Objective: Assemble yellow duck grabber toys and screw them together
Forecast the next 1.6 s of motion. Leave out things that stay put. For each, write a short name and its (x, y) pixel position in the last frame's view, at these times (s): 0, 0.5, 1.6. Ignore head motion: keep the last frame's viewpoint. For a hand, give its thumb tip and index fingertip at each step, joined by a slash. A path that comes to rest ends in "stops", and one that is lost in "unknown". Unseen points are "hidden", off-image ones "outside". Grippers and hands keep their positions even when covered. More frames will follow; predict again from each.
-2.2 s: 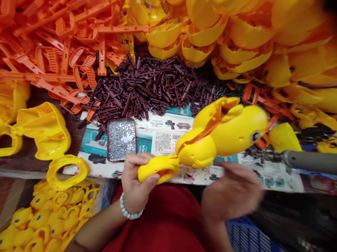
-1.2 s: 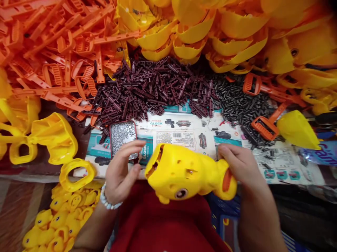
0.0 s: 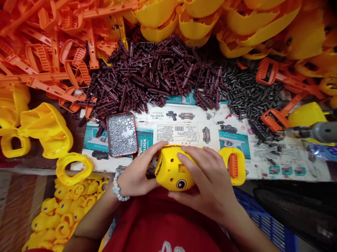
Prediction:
yellow duck grabber toy: (190, 168) (189, 168) (203, 153)
left hand: (164, 179)/(167, 144) (165, 180)/(167, 144) (154, 160)/(159, 135)
right hand: (172, 187)/(179, 157) (168, 187)/(176, 158) (224, 189)/(213, 182)

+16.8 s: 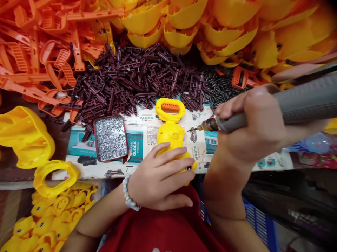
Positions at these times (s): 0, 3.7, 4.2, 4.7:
yellow duck grabber toy: (173, 140) (172, 159) (171, 158) (172, 149)
gray electric screwdriver: (282, 109) hidden hidden (243, 46)
left hand: (195, 204)/(192, 174) (150, 158)/(155, 161) (171, 178)/(163, 175) outside/(202, 198)

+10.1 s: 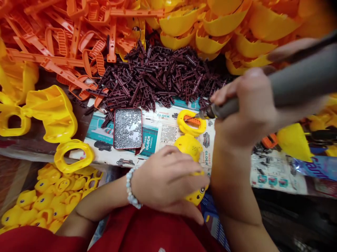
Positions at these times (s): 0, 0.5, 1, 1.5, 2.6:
yellow duck grabber toy: (190, 150) (187, 152) (189, 151) (192, 144) hidden
gray electric screwdriver: hidden (248, 70) (314, 120) outside outside
yellow duck shell half with ring handle: (57, 122) (57, 122) (57, 122) (57, 122) (50, 117)
left hand: (211, 220)/(203, 178) (212, 209)/(208, 194) (195, 205)/(204, 184) (191, 200)/(203, 211) (71, 129)/(66, 124)

